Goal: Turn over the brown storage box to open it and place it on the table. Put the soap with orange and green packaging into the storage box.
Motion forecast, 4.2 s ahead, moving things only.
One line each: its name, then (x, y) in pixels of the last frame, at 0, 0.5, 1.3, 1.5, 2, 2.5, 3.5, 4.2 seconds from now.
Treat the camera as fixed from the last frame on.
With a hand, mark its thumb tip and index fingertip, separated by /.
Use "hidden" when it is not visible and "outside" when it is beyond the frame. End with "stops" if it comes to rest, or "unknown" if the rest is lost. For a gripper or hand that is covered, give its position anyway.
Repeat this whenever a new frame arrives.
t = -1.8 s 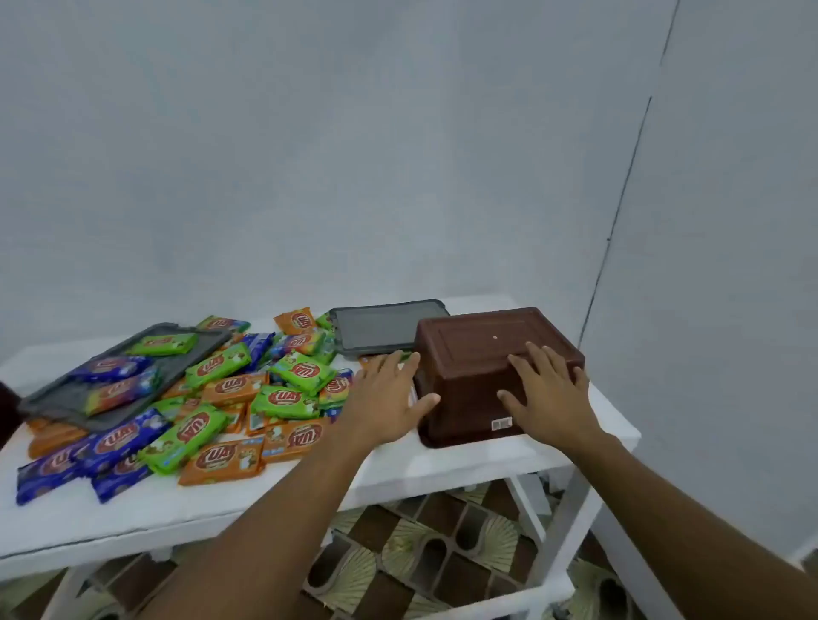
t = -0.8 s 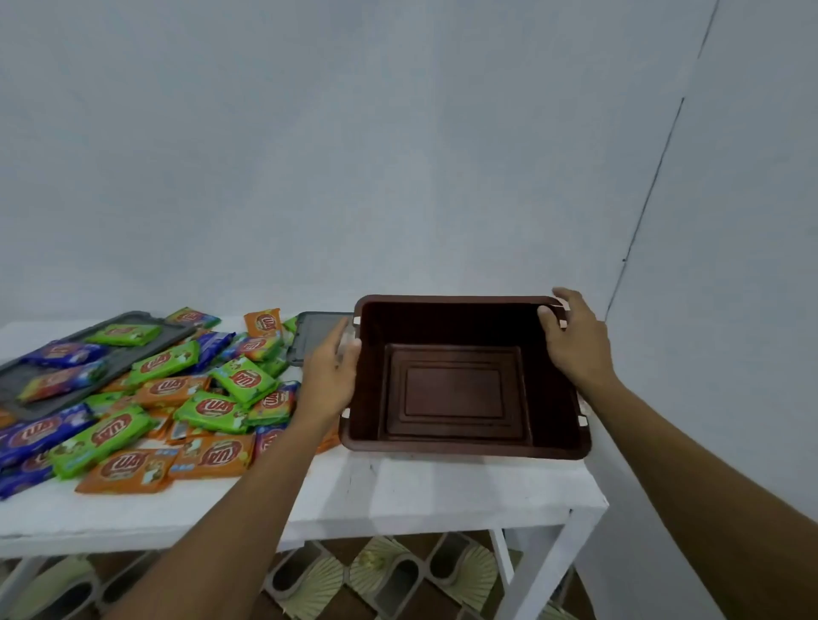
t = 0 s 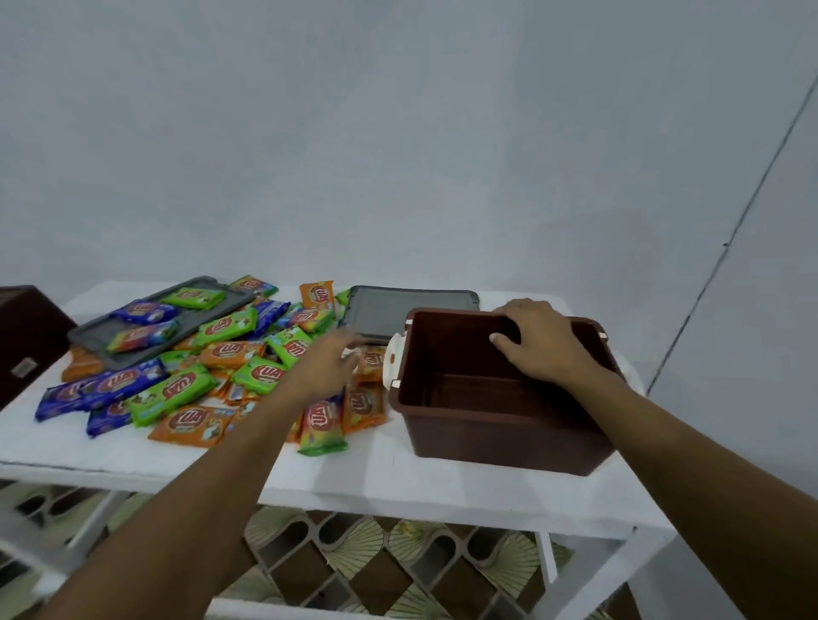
orange soap packet: (268, 421) (274, 421) (261, 357) (267, 354) (308, 321) (466, 341) (460, 385) (465, 387)
orange soap packet: (371, 363) (371, 363) (377, 339) (379, 333) (384, 314) (529, 370) (525, 390) hidden
left hand: (360, 351)/(368, 340) (270, 440)/(283, 397) (254, 379)/(257, 328) (256, 377)/(262, 324) (303, 342)/(306, 293) (461, 361)/(471, 321) (456, 393)/(457, 368) (278, 382)/(297, 348)
right hand: (491, 335)/(494, 318) (347, 353)/(337, 343) (333, 375)/(362, 334) (329, 383)/(349, 324) (357, 337)/(375, 292) (531, 386)/(519, 350) (538, 404)/(521, 371) (366, 340)/(366, 335)

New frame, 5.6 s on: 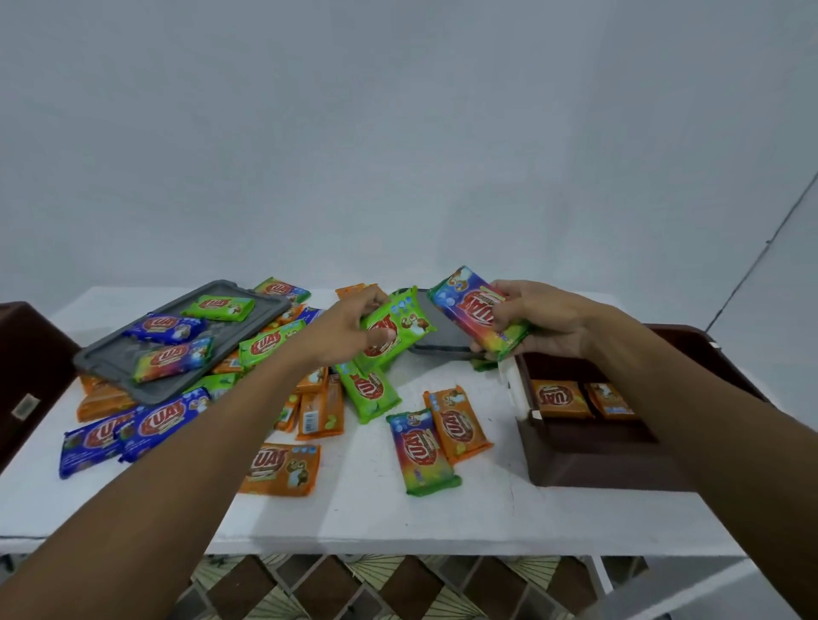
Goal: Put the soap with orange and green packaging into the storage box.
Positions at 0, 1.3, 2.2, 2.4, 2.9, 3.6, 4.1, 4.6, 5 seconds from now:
orange soap packet: (613, 400) (613, 400) (624, 402) (635, 400) stops
green soap packet: (390, 330) (579, 441) stops
rainbow soap packet: (478, 311) (653, 443) (642, 446) stops
green soap packet: (368, 387) (368, 387) (368, 387) (368, 387) (368, 387) (368, 384) (367, 371) (416, 337) (567, 321)
rainbow soap packet: (422, 451) (422, 451) (422, 451) (422, 451) (422, 451) (420, 452) (424, 414) (519, 350) (639, 362)
left hand: (399, 329)/(394, 308) (578, 435)/(581, 431) (564, 403)/(555, 393) (561, 379)/(551, 372) (382, 382)/(404, 362) (354, 393)/(350, 342) (366, 357)/(356, 321) (445, 308)/(450, 295) (571, 352)/(574, 296)
right hand: (491, 335)/(466, 310) (686, 426)/(655, 426) (659, 410)/(614, 395) (644, 393)/(606, 380) (537, 366)/(544, 372) (420, 473)/(406, 395) (423, 401)/(420, 379) (527, 346)/(520, 328) (654, 359)/(651, 341)

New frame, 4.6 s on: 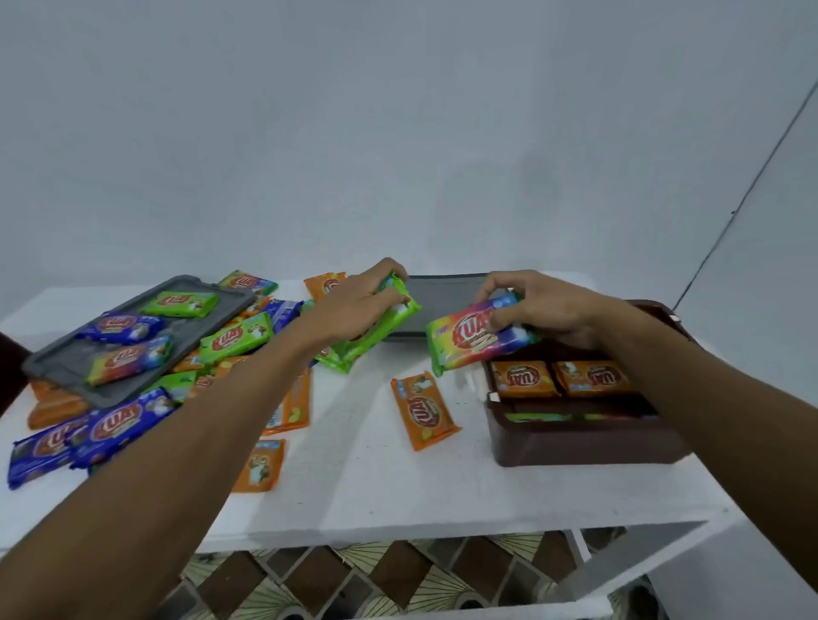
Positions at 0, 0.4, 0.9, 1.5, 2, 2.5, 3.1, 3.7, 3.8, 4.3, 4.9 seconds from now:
green soap packet: (373, 325) (520, 301) (529, 376) (525, 376) (524, 375) (518, 373) (525, 372) stops
rainbow soap packet: (478, 332) (605, 338) (609, 369) (599, 371) stops
orange soap packet: (258, 465) (258, 465) (258, 465) (258, 465) (258, 465) (258, 465) (258, 465) (258, 465) (269, 460) (264, 458) (345, 363)
orange soap packet: (424, 410) (424, 410) (424, 410) (424, 410) (424, 410) (424, 410) (424, 410) (378, 409) (351, 420) (355, 420) (443, 332)
left hand: (402, 293)/(407, 280) (530, 332)/(532, 275) (538, 398)/(549, 349) (536, 392)/(543, 342) (534, 390)/(523, 354) (532, 377)/(520, 358) (371, 395)/(376, 380) (270, 450)/(260, 432) (286, 442)/(265, 434) (261, 484)/(278, 411) (358, 337)/(349, 350)
right hand: (485, 328)/(478, 310) (614, 335)/(612, 317) (616, 349)/(618, 339) (602, 388)/(579, 338) (600, 386)/(583, 338) (608, 388)/(594, 352) (466, 355)/(465, 352) (348, 454)/(352, 398) (359, 457)/(342, 402) (367, 435)/(349, 391) (444, 363)/(436, 322)

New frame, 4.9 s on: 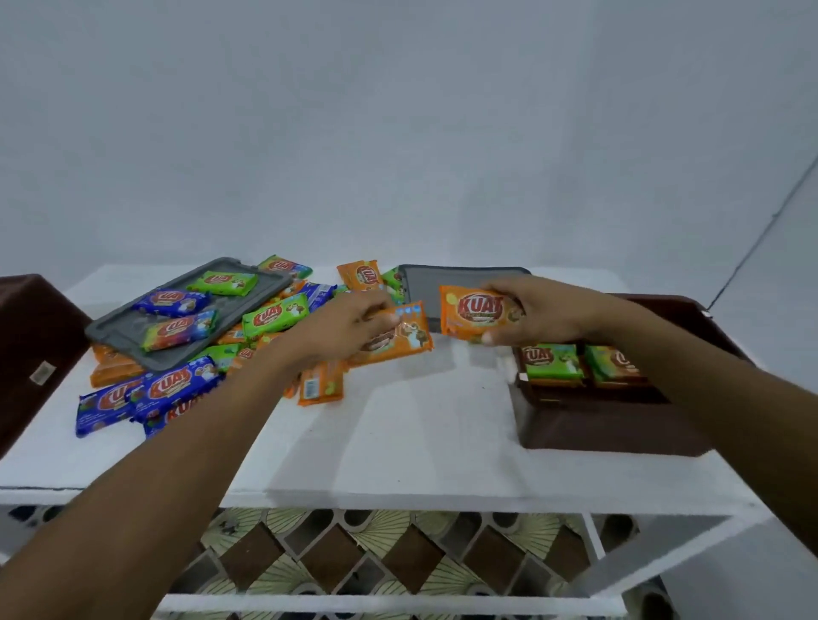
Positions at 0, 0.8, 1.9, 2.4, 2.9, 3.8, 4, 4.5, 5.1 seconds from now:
rainbow soap packet: (616, 363) (616, 363) (633, 364) stops
orange soap packet: (387, 335) (570, 393) (571, 400) stops
orange soap packet: (479, 312) (643, 400) (647, 409) stops
orange soap packet: (296, 344) (296, 344) (296, 344) (296, 344) (299, 346) (305, 351) (307, 353) (317, 352) (399, 329)
orange soap packet: (322, 381) (322, 381) (322, 381) (322, 381) (322, 381) (360, 367) (386, 370) (383, 362) (511, 292)
left hand: (399, 312)/(389, 325) (581, 386)/(574, 384) (567, 358)/(571, 357) (543, 344)/(539, 323) (328, 366)/(332, 347) (295, 372)/(286, 317) (295, 373)/(290, 322) (316, 371)/(305, 322) (400, 346)/(389, 314)
right hand: (481, 340)/(473, 303) (664, 391)/(631, 382) (647, 366)/(609, 352) (595, 340)/(573, 322) (462, 330)/(456, 325) (361, 371)/(372, 354) (417, 353)/(410, 357) (381, 361)/(395, 343) (515, 290)/(497, 288)

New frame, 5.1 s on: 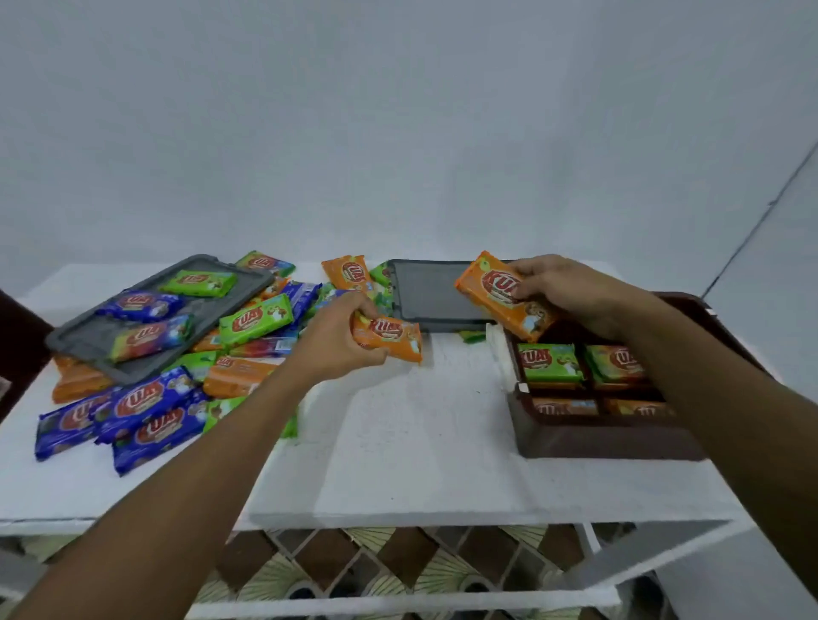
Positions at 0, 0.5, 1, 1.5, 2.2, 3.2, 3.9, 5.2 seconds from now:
orange soap packet: (386, 335) (537, 292) (554, 356) stops
orange soap packet: (506, 294) (631, 335) (628, 361) (625, 358) stops
green soap packet: (256, 320) (256, 320) (256, 320) (256, 320) (256, 320) (268, 315) (270, 325) (576, 329)
green soap packet: (361, 331) (361, 331) (361, 331) (361, 331) (361, 331) (355, 337) (371, 297) (669, 361)
left hand: (387, 355)/(376, 321) (546, 317)/(516, 279) (558, 366)/(559, 339) (548, 365)/(568, 325) (562, 358)/(543, 354) (272, 346)/(266, 310) (268, 353)/(257, 304) (603, 309)/(592, 312)
right hand: (511, 293)/(492, 290) (641, 364)/(619, 319) (645, 379)/(629, 339) (638, 372)/(624, 332) (635, 374)/(641, 351) (357, 355)/(343, 323) (358, 338)/(350, 311) (642, 347)/(637, 330)

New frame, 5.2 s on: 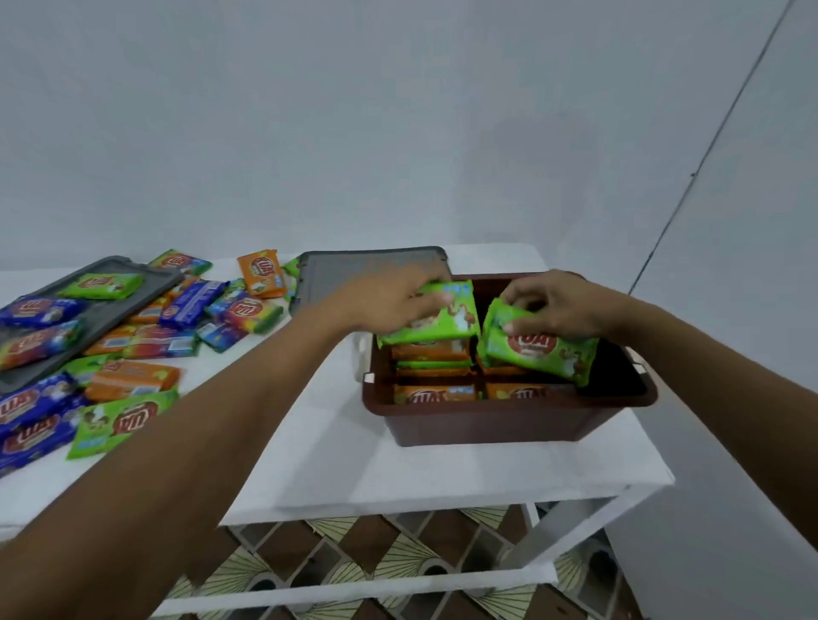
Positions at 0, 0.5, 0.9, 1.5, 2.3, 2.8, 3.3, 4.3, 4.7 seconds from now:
green soap packet: (432, 314) (440, 390) stops
green soap packet: (538, 343) (522, 386) (520, 387) (537, 390) stops
orange soap packet: (132, 380) (132, 380) (132, 380) (132, 380) (132, 380) (132, 380) (126, 381) (206, 301) (346, 280)
rainbow soap packet: (245, 312) (245, 312) (245, 312) (245, 312) (245, 312) (245, 312) (234, 311) (321, 269) (484, 287)
left hand: (453, 294)/(446, 297) (466, 384)/(451, 387) (458, 392)/(445, 385) (438, 356)/(437, 319) (283, 316)/(296, 298) (180, 325)/(197, 297) (106, 403)/(147, 358) (215, 283)/(219, 297) (377, 263)/(373, 244)
right hand: (503, 329)/(502, 312) (526, 381)/(511, 377) (527, 386)/(518, 384) (520, 345)/(486, 332) (397, 287)/(397, 294) (262, 309)/(261, 304) (229, 333)/(231, 293) (294, 268)/(306, 251) (483, 263)/(481, 240)

